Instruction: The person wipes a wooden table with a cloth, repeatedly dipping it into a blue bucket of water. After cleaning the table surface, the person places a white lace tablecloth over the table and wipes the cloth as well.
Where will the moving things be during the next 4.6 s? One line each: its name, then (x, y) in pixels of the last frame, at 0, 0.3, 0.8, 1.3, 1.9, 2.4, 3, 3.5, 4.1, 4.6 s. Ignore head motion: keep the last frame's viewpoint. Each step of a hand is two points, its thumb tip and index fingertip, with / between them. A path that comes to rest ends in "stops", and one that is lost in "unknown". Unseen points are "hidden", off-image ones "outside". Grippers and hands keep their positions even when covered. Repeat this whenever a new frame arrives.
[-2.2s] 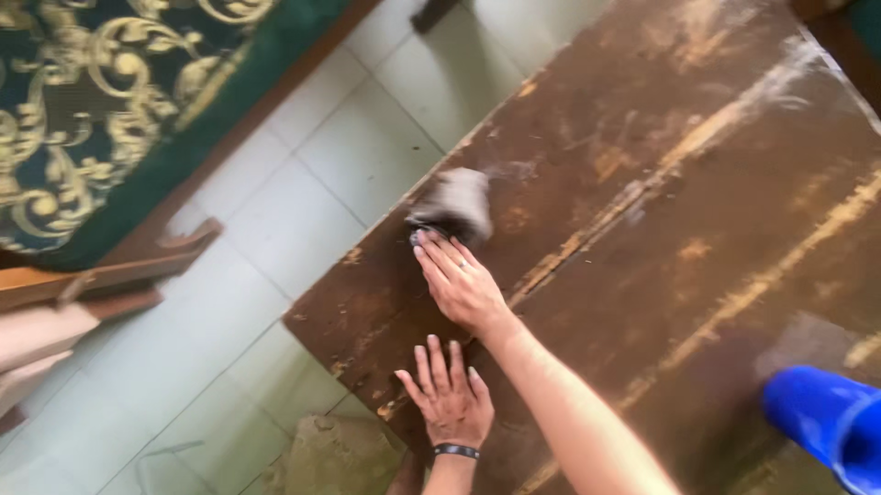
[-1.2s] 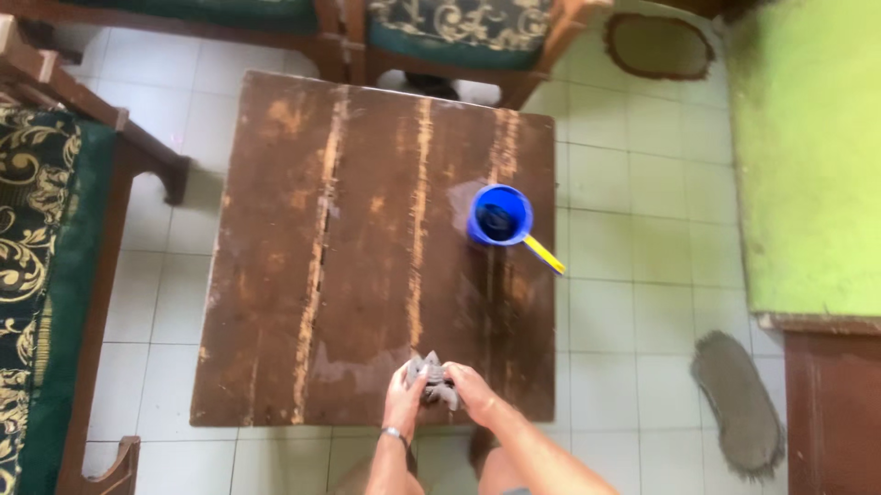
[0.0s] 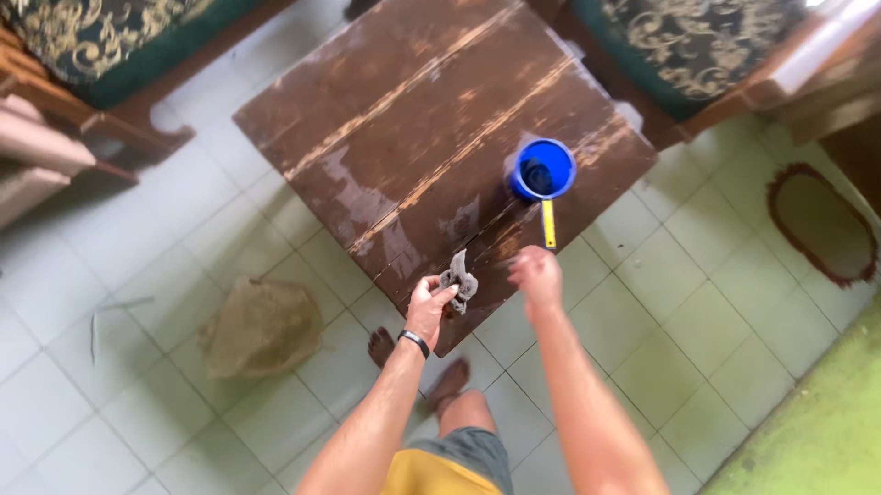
grey wiping rag: (457, 283) (468, 266) (457, 253) (313, 314) outside outside outside outside (245, 286) (301, 324)
blue water dipper with yellow handle: (544, 170) (544, 170) (506, 197) (347, 264) outside outside outside outside stops
white lace tablecloth: (262, 327) (262, 327) (262, 327) (262, 327) (262, 327) (262, 327) (262, 327) (262, 327) (262, 327) (250, 310)
left hand: (453, 290)/(445, 283) (463, 270)/(455, 266) (454, 255)/(443, 255) (300, 308)/(295, 306) outside outside outside outside (239, 314)/(230, 318) (233, 318)/(233, 320)
right hand: (522, 261)/(522, 254) (558, 198)/(567, 211) (513, 224)/(508, 242) (366, 295)/(369, 312) (10, 211)/(32, 232) outside outside outside/(7, 142) (241, 272)/(256, 277) (298, 308)/(309, 302)

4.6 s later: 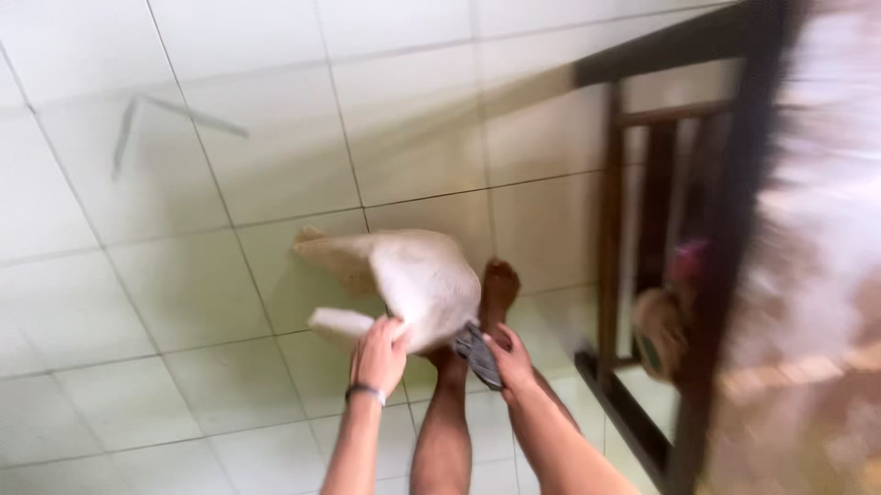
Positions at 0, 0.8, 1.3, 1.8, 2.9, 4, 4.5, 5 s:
grey wiping rag: (478, 353) hidden outside outside outside outside outside hidden
white lace tablecloth: (410, 286) outside outside outside outside hidden outside hidden
left hand: (411, 326)/(402, 318) outside outside outside unknown

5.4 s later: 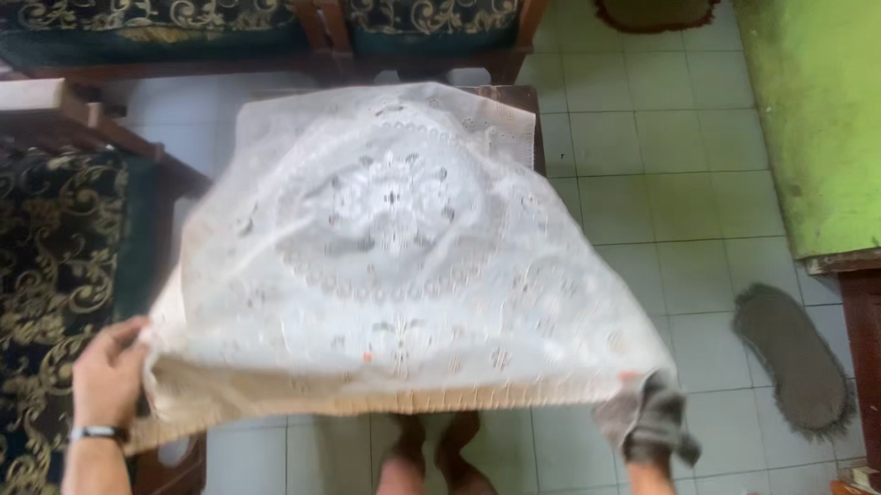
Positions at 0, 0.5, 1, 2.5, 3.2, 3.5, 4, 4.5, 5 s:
grey wiping rag: (650, 419) (538, 408) (501, 331) (458, 245) (526, 216) (478, 219) (476, 232) (459, 243) (271, 412)
white lace tablecloth: (392, 227) (401, 250) (408, 258) (390, 252) (390, 252) (390, 252) (404, 257) (392, 238) (392, 238)
left hand: (146, 347)/(143, 319) (249, 387)/(236, 372) (259, 392)/(231, 396) (433, 207)/(424, 191) (442, 222)/(429, 204) (426, 265)/(413, 246) (283, 412)/(252, 421) (258, 448)/(261, 453) (249, 428)/(258, 413)
right hand: (617, 327)/(601, 317) (549, 402)/(541, 401) (532, 331)/(519, 326) (499, 149)/(501, 135) (514, 218)/(519, 207) (466, 234)/(469, 223) (467, 251)/(468, 238) (452, 248)/(456, 239) (255, 409)/(256, 402)

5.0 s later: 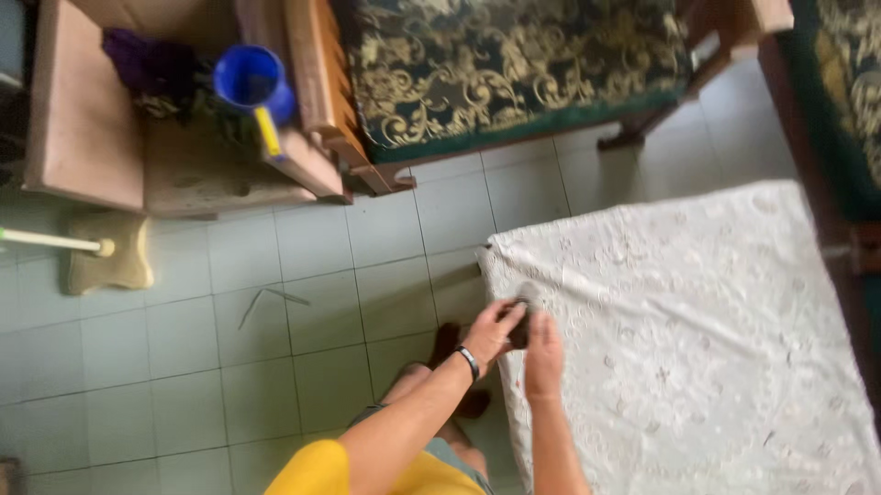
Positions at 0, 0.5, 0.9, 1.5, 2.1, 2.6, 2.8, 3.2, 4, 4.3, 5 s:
grey wiping rag: (522, 316) (300, 136) (273, 66) (446, 238) (588, 379) (619, 396) (616, 395) (612, 392) (618, 401) (620, 396) (744, 429)
blue water dipper with yellow handle: (253, 83) (253, 83) (272, 98) (466, 192) (601, 395) stops
left hand: (517, 310)/(520, 306) (267, 128)/(278, 140) (282, 126)/(292, 153) (434, 199)/(436, 173) (589, 407)/(612, 356) (603, 404)/(619, 368) (608, 393)/(629, 365) (640, 394)/(629, 378) (635, 390)/(630, 382) (645, 400)/(651, 395) (715, 353)/(737, 327)
right hand: (540, 317)/(535, 307) (304, 120)/(309, 115) (254, 41)/(268, 45) (445, 206)/(447, 210) (600, 384)/(607, 381) (647, 394)/(645, 396) (639, 392)/(625, 396) (634, 413)/(620, 396) (630, 390)/(621, 389) (604, 386)/(601, 386) (753, 417)/(768, 436)

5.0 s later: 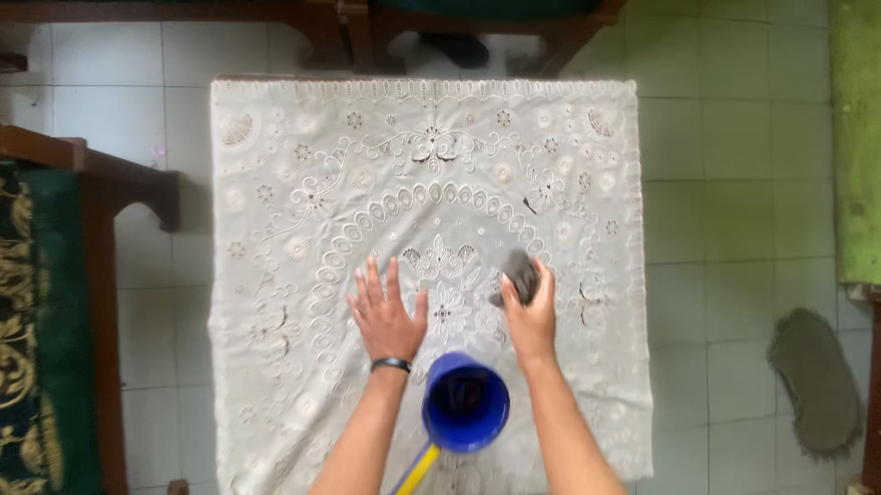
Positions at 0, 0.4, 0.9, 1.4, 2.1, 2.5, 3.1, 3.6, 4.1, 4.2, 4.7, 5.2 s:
grey wiping rag: (519, 278) (400, 221) (398, 126) (400, 53) (357, 162) (314, 182) (301, 42) (265, 140) (236, 178) (255, 101) (380, 60) (336, 113)
left hand: (423, 291)/(391, 258) (384, 241)/(355, 212) stops
right hand: (504, 282)/(530, 262) (410, 231)/(391, 221) (413, 130)/(400, 123) (401, 86)/(390, 80) (378, 166)/(366, 156) (323, 164)/(317, 162) (306, 75)/(296, 72) (280, 127)/(258, 120) (243, 166)/(239, 172) (271, 111)/(260, 107) (378, 93)/(375, 88) (340, 135)/(330, 128)

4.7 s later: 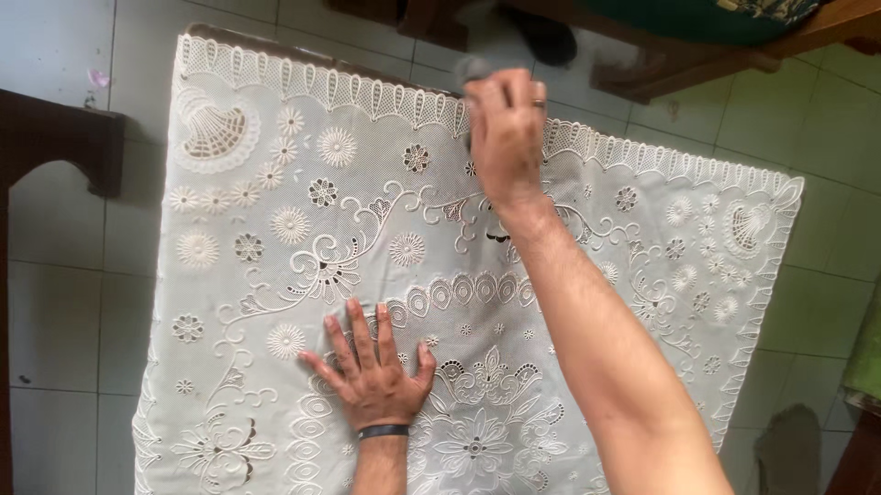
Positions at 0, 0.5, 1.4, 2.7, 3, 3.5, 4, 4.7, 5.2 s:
grey wiping rag: (478, 76) (386, 148) (220, 108) (581, 131) (520, 242) (592, 236) (576, 210) (567, 336) (552, 416)
left hand: (420, 344)/(380, 304) (419, 345)/(377, 307) (426, 341)/(380, 302) (415, 342)/(378, 303) (414, 337)/(377, 300) (413, 336)/(375, 299) (412, 337)/(373, 299) (423, 333)/(392, 298) (540, 297)/(500, 261)
right hand: (458, 127)/(457, 119) (385, 182)/(372, 169) (233, 129)/(214, 119) (559, 159)/(561, 154) (540, 264)/(522, 259) (570, 255)/(578, 235) (568, 216)/(584, 211) (575, 350)/(578, 342) (559, 429)/(547, 419)

